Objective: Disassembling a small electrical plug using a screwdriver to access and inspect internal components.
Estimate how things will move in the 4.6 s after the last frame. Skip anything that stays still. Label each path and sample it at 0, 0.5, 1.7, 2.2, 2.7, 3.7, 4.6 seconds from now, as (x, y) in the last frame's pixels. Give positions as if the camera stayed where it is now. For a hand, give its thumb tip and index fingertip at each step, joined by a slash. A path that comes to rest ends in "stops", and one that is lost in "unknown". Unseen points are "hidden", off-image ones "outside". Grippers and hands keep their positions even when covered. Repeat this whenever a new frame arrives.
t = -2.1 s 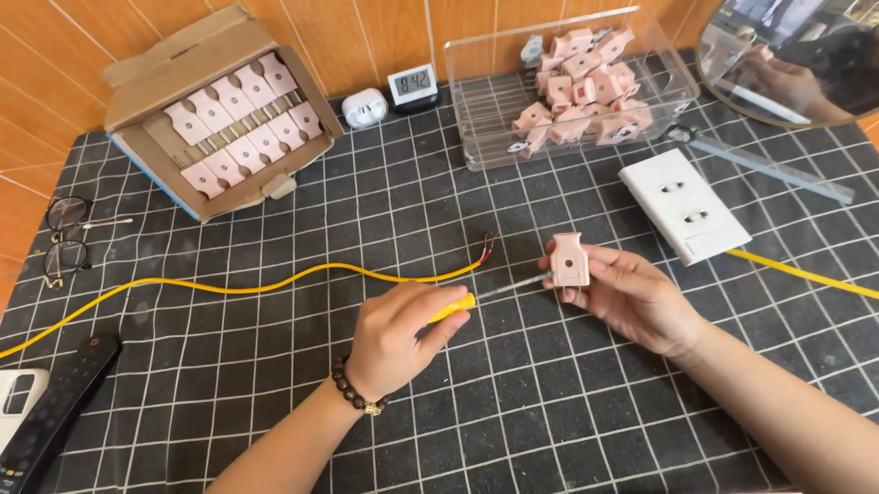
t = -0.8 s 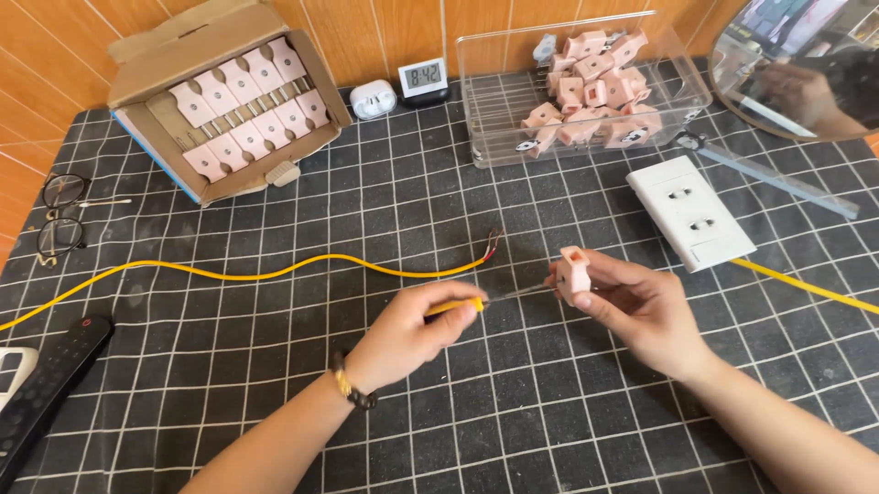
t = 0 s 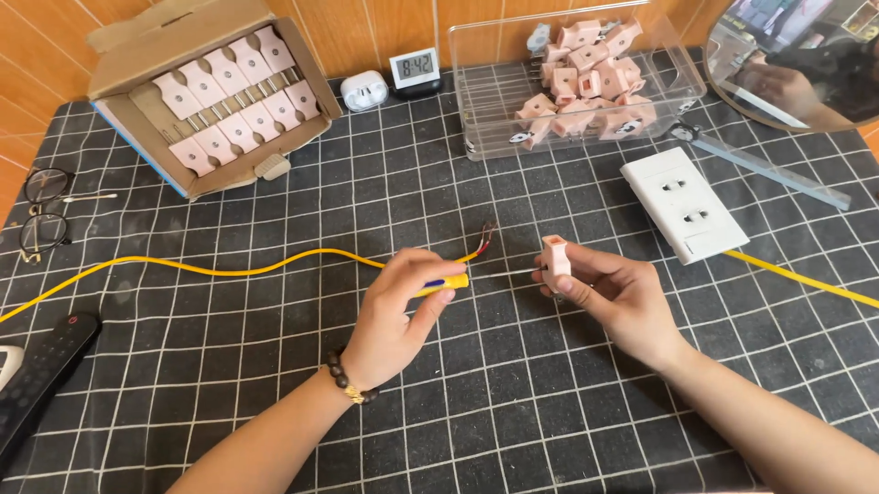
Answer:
yellow-handled screwdriver: (460, 281) (455, 283) (451, 291) (450, 289) (459, 284) (452, 293) (460, 299)
pink plug casing half: (549, 265) (547, 273) (540, 277) (536, 282) (547, 269) (537, 277) (551, 275)
pink plug casing half: (560, 262) (556, 269) (548, 272) (544, 278) (555, 265) (547, 271) (562, 273)
left hand: (447, 287)/(463, 263) (440, 278)/(458, 264) (432, 275)/(450, 276) (443, 280)/(450, 274) (453, 292)/(464, 263) (438, 279)/(446, 285) (449, 287)/(460, 285)
right hand: (550, 283)/(550, 239) (546, 293)/(543, 247) (540, 294)/(536, 252) (537, 300)/(532, 260) (550, 281)/(544, 247) (542, 287)/(535, 255) (545, 282)/(540, 263)

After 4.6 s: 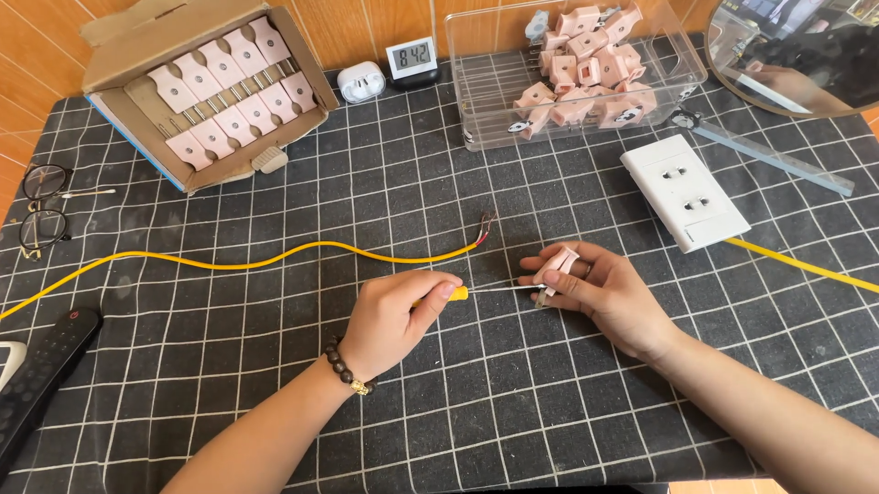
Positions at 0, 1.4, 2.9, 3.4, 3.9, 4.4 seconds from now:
yellow-handled screwdriver: (460, 292) (447, 280) (457, 284) (466, 295) (473, 305) (499, 340)
pink plug casing half: (552, 268) (507, 255) stops
pink plug casing half: (563, 266) (554, 251) stops
metal plug pin: hidden (531, 303) (588, 244) (571, 272) (564, 278) (524, 335)
left hand: (449, 280)/(461, 279) (432, 265)/(443, 266) (454, 288)/(460, 267) (458, 296)/(470, 292) (463, 308)/(476, 300) (485, 329)/(498, 326)
right hand: (546, 275)/(541, 256) (576, 259)/(572, 237) (589, 248)/(580, 242) (575, 270)/(563, 266) (566, 280)/(560, 277) (521, 332)/(517, 322)

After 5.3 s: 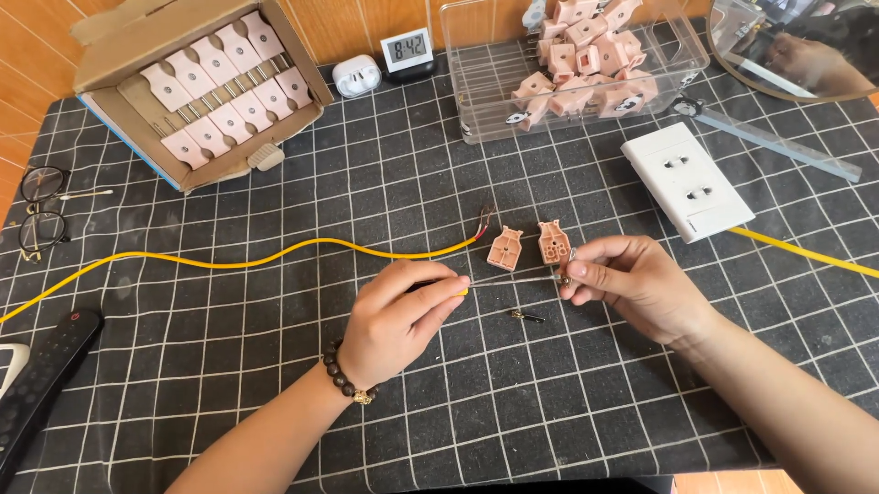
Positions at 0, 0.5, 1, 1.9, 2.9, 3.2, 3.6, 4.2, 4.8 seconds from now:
metal plug pin: (567, 270) (566, 276) (571, 263) (581, 246) (572, 266) (570, 265) (568, 267) stops
left hand: (457, 291)/(468, 284) (458, 298)/(476, 302) (464, 301)/(479, 266) (452, 284)/(457, 258) (460, 298)/(475, 297) (458, 297)/(472, 294) (460, 298)/(477, 283) (466, 296)/(475, 264) (445, 276)/(457, 263)
right hand: (571, 268)/(560, 264) (569, 273)/(558, 272) (569, 264)/(566, 259) (584, 250)/(578, 243) (575, 265)/(566, 262) (573, 264)/(566, 262) (570, 269)/(565, 267) (569, 266)/(567, 264) (562, 268)/(557, 264)

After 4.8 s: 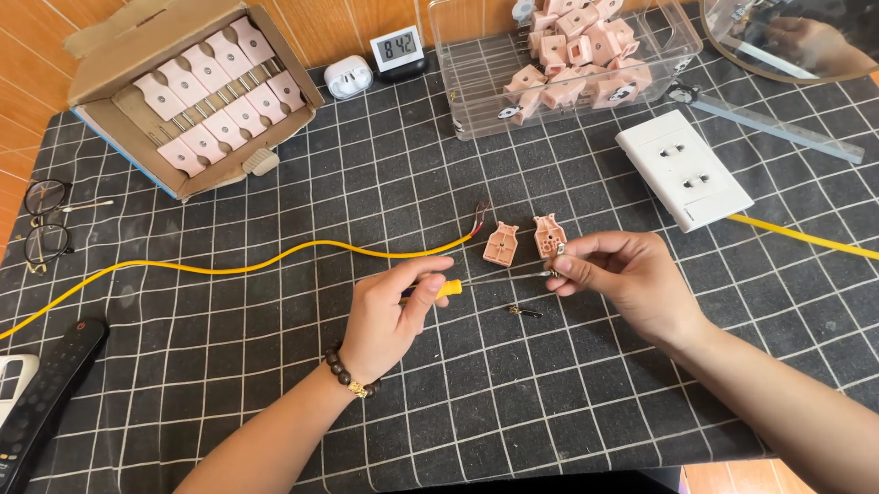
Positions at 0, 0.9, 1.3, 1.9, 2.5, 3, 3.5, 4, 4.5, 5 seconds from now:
metal plug pin: (556, 262) (555, 263) (552, 274) hidden hidden hidden (547, 279) stops
metal plug pin: (523, 312) (523, 312) (523, 312) (525, 320) (533, 302) (560, 263) stops
left hand: (437, 275)/(449, 262) (451, 294)/(463, 278) (451, 297)/(464, 281) (448, 295)/(460, 281) (445, 294)/(455, 278) (447, 296)/(457, 280) (446, 291)/(461, 278) (444, 287)/(460, 278) (454, 300)/(472, 281) (441, 285)/(454, 275)
right hand: (555, 262)/(551, 259) (554, 265)/(550, 257) (559, 280)/(553, 270) (541, 318)/(539, 311) (537, 302)/(531, 292) (565, 247)/(551, 255) (561, 260)/(547, 248) (562, 260)/(553, 251) (568, 257)/(563, 249) (564, 261)/(555, 255)

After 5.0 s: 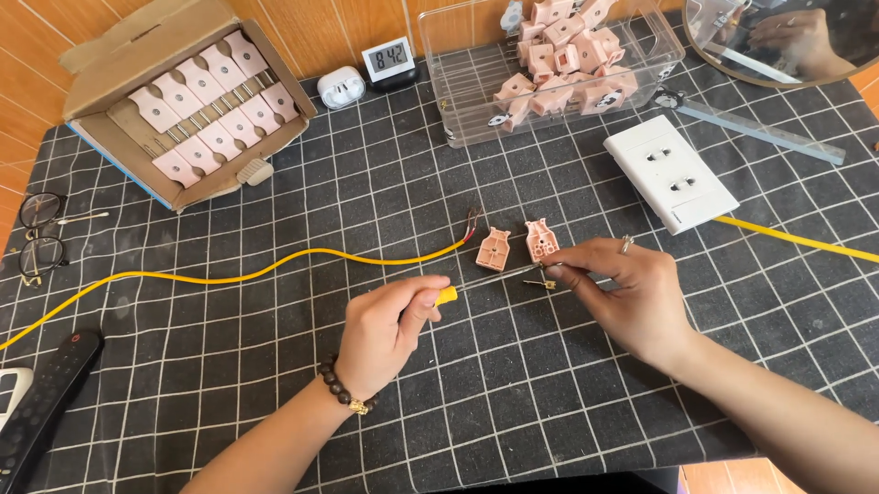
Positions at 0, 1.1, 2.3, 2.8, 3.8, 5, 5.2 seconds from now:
yellow-handled screwdriver: (449, 295) (447, 293) (477, 339) stops
metal plug pin: (552, 263) (547, 264) (552, 250) (548, 255) (545, 258) (545, 272) (545, 283)
yellow cable with stripped end: (231, 280) (231, 280) (231, 280) (228, 281) (240, 322) stops
left hand: (433, 290)/(446, 280) (434, 290)/(446, 281) (477, 341)/(480, 336) (419, 271)/(429, 260) (441, 291)/(454, 288) (458, 314)/(471, 303) (455, 312)/(466, 299)
right hand: (553, 264)/(544, 259) (551, 265)/(544, 257) (552, 252)/(546, 243) (546, 258)/(536, 252) (549, 257)/(537, 255) (552, 266)/(532, 271) (550, 275)/(533, 283)

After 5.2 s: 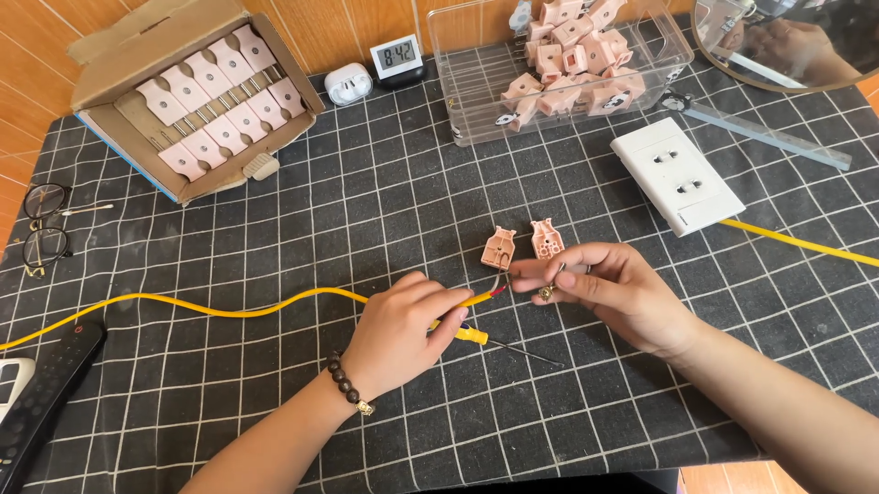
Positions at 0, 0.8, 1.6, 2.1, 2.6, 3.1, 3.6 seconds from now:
metal plug pin: (551, 283) (534, 292) (527, 308) (538, 290) stops
left hand: (459, 311)/(470, 297) (459, 317)/(475, 310) (459, 319)/(474, 310) (460, 315)/(474, 306) (463, 317)/(480, 308) (464, 315)/(482, 306) (471, 318)/(486, 312)
right hand: (556, 275)/(539, 283) (537, 291)/(527, 285) (531, 304)/(518, 301) (545, 288)/(528, 285) (546, 287)/(531, 285) (547, 280)/(529, 278) (545, 282)/(523, 274)

